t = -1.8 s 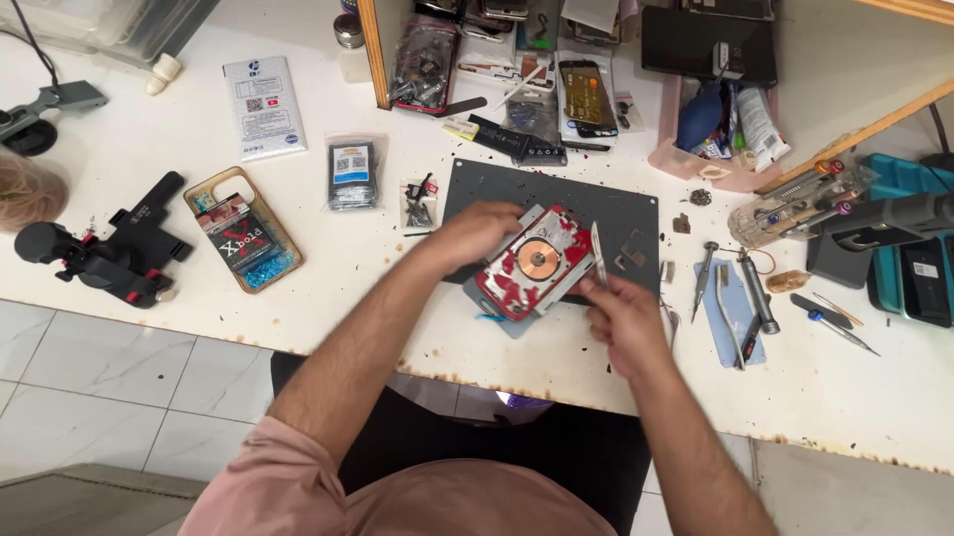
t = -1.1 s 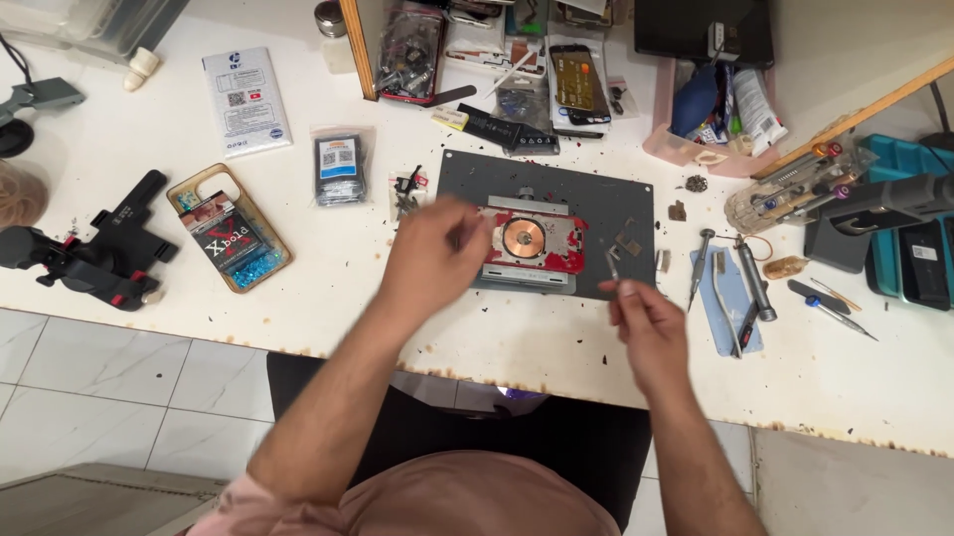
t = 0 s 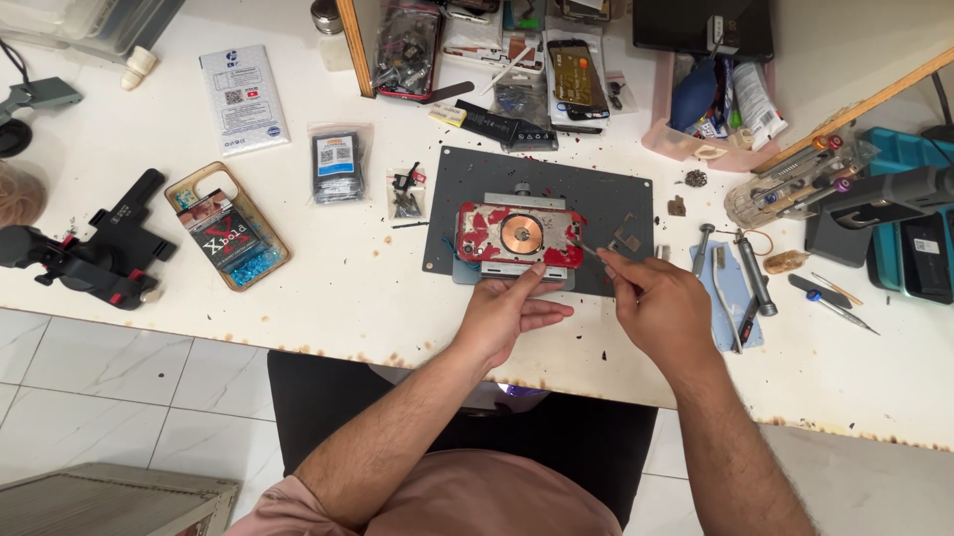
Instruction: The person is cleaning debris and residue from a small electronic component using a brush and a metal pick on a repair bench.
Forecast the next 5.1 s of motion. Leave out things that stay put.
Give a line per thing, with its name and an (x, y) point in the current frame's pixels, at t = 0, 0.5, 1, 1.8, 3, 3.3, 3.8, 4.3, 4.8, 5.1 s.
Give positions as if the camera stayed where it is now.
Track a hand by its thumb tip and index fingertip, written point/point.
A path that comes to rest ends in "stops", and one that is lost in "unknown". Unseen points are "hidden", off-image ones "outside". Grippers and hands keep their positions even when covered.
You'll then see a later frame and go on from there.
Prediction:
metal scalpel pick: (601, 256) (599, 256) (593, 250) (598, 242) (593, 246) stops
right hand: (618, 273)/(604, 256) (609, 268)/(601, 252) (620, 280)/(598, 260) (616, 250)/(600, 238) (624, 274)/(599, 249) (621, 274)/(597, 250) (614, 256)/(599, 245) (610, 260)/(596, 247) (616, 262)/(594, 242) (608, 253)/(595, 244)

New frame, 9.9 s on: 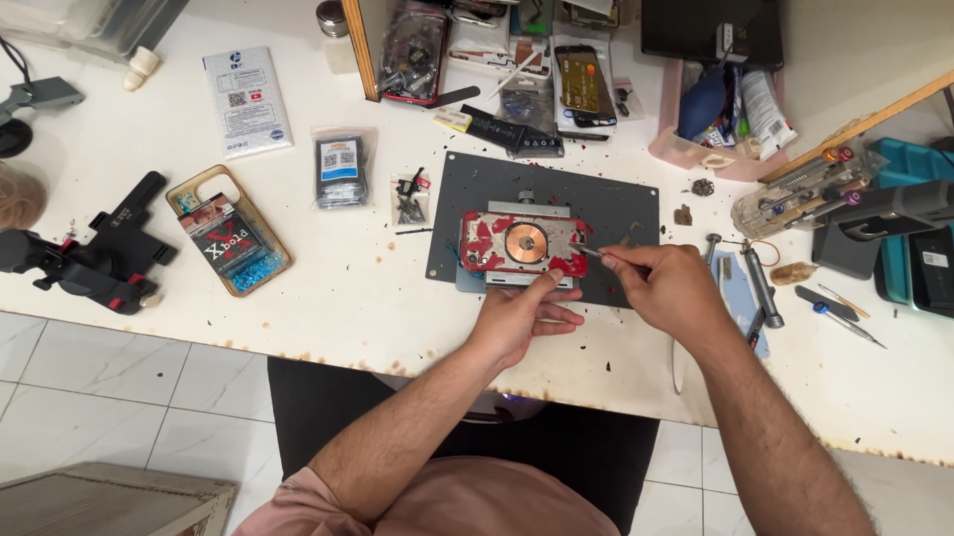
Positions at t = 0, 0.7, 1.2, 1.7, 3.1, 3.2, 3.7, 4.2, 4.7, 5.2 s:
metal scalpel pick: (599, 255) (602, 249) (632, 244) (638, 267) (748, 288) (748, 286) (686, 272) (630, 257) (754, 283) (744, 279)
white-handled cleaning brush: (724, 274) (724, 274) (724, 274) (724, 274) (724, 274) (724, 274) (724, 274) (724, 274) (724, 274) (754, 358)
left hand: (564, 272)/(564, 285) (565, 274)/(564, 288) (556, 278)/(567, 296) (536, 287)/(543, 297) (464, 315)/(473, 308) (468, 318)/(475, 311) (491, 309)/(496, 301) (546, 290)/(548, 296) (528, 426)/(529, 443) (495, 402)/(486, 391)
right hand: (613, 265)/(607, 253) (615, 259)/(607, 248) (638, 262)/(634, 240) (639, 277)/(633, 259) (747, 311)/(755, 296) (747, 307)/(755, 293) (698, 289)/(692, 271) (636, 273)/(631, 247) (773, 298)/(769, 282) (734, 329)/(732, 308)

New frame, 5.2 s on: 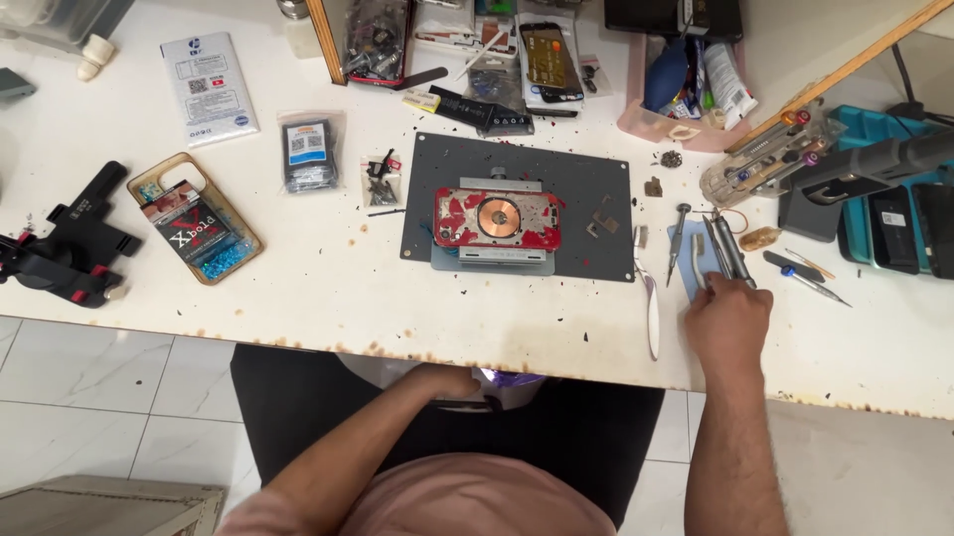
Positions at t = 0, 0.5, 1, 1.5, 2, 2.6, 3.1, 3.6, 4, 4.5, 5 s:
red phone clamped in grey metal holder: (496, 223) (496, 223) (496, 223) (496, 223) (496, 223) (476, 231) (482, 281) (474, 307) stops
white-handled cleaning brush: (699, 277) (717, 144) (687, 64) (625, 316) outside (387, 275) (415, 298) (431, 317) (365, 503) outside outside
waste basket with purple liner: (484, 387) (483, 405) (476, 435) (475, 365) (472, 402) (476, 436) stops
left hand: (479, 383)/(471, 375) (470, 325)/(461, 321) (433, 349)/(425, 347) (426, 353)/(420, 363) (394, 399)/(388, 395) (396, 438)/(395, 434) (395, 445)/(396, 446) (398, 447)/(399, 452) (402, 448)/(405, 453) stops
right hand: (707, 296)/(705, 276) (702, 284)/(709, 266) (694, 270)/(700, 256) (674, 294)/(677, 275) (629, 284)/(625, 275) (486, 284)/(480, 200) (430, 295)/(517, 226) (421, 287)/(511, 263) (557, 309)/(546, 301) (572, 339)/(574, 338) (569, 343)/(569, 346)

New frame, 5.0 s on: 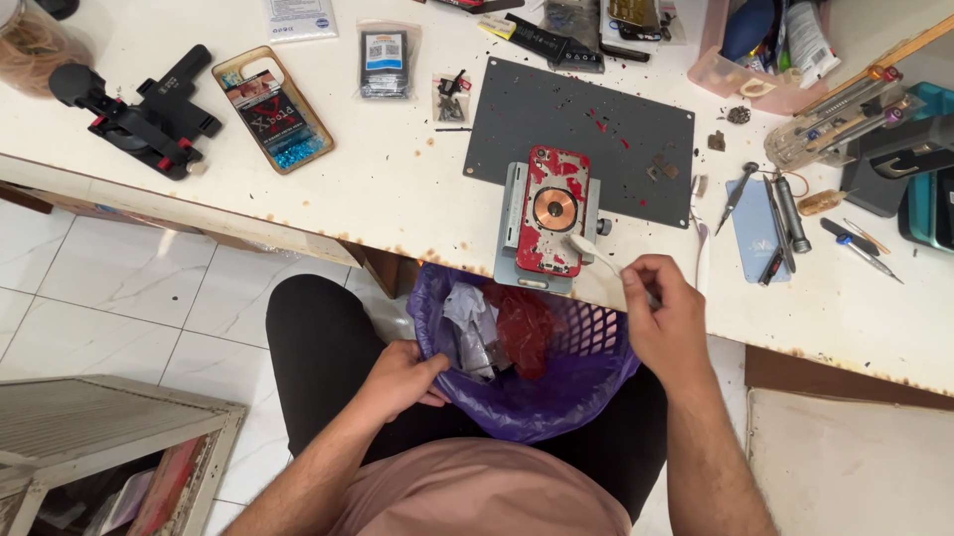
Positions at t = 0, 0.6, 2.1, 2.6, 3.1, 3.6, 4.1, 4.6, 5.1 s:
white-handled cleaning brush: (610, 264) (619, 260) (588, 258) (581, 288) (569, 268) (612, 247) (586, 277) (599, 270) (563, 283)
waste basket with purple liner: (523, 354) (505, 348) stops
left hand: (450, 363)/(453, 372) (458, 352)/(454, 369) (462, 354)/(445, 376) (462, 352)/(425, 379) stops
right hand: (630, 271)/(630, 274) (642, 268)/(638, 269) (595, 281)/(587, 246) (593, 311)/(586, 280) (581, 290)/(570, 260) (617, 269)/(612, 236) (596, 297)/(588, 263) (606, 290)/(599, 259) (577, 305)/(566, 277)

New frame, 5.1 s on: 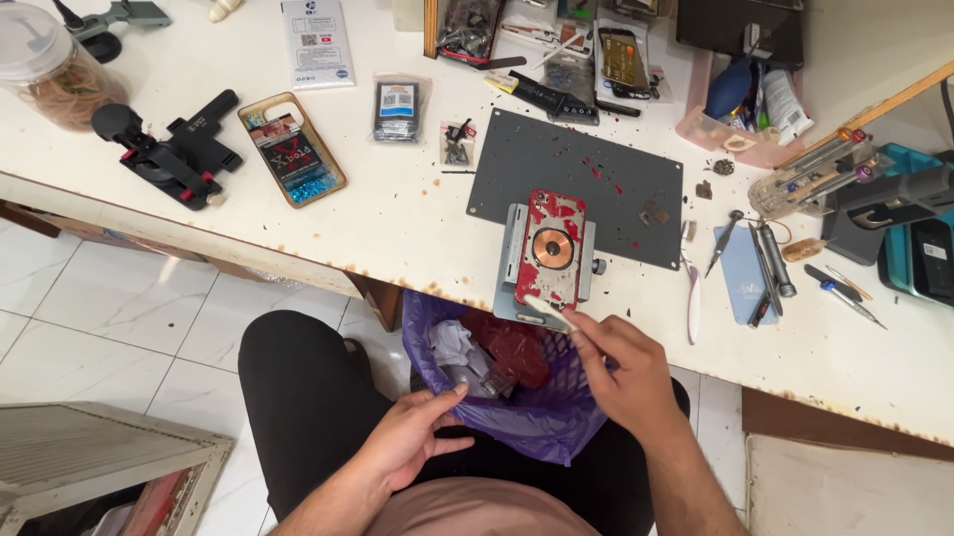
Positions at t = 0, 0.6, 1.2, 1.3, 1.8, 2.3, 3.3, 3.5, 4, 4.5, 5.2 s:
white-handled cleaning brush: (563, 319) (601, 273) (605, 303) (598, 316) (610, 304) (606, 313) (562, 331) (582, 316) (607, 300) (593, 312) (741, 307)
waste basket with purple liner: (507, 375) (511, 374) (510, 372) (512, 373) (513, 374) (513, 376) (504, 372) (507, 374) (512, 369) (520, 370) (550, 375)
left hand: (463, 383)/(429, 411) (464, 381)/(435, 408) (462, 381)/(427, 409) (464, 381)/(434, 407) (465, 383)/(441, 405) (470, 383)/(447, 403) (468, 384)/(449, 402) (469, 386)/(451, 400) (462, 386)/(462, 393) (468, 368)/(470, 375) (513, 342)/(503, 341)
right hand: (577, 340)/(566, 312) (606, 291)/(602, 261) (611, 323)/(604, 294) (610, 334)/(601, 307) (617, 324)/(611, 296) (608, 333)/(607, 304) (568, 349)/(562, 319) (588, 339)/(587, 309) (608, 319)/(606, 292) (594, 332)/(592, 303) (739, 332)/(741, 309)

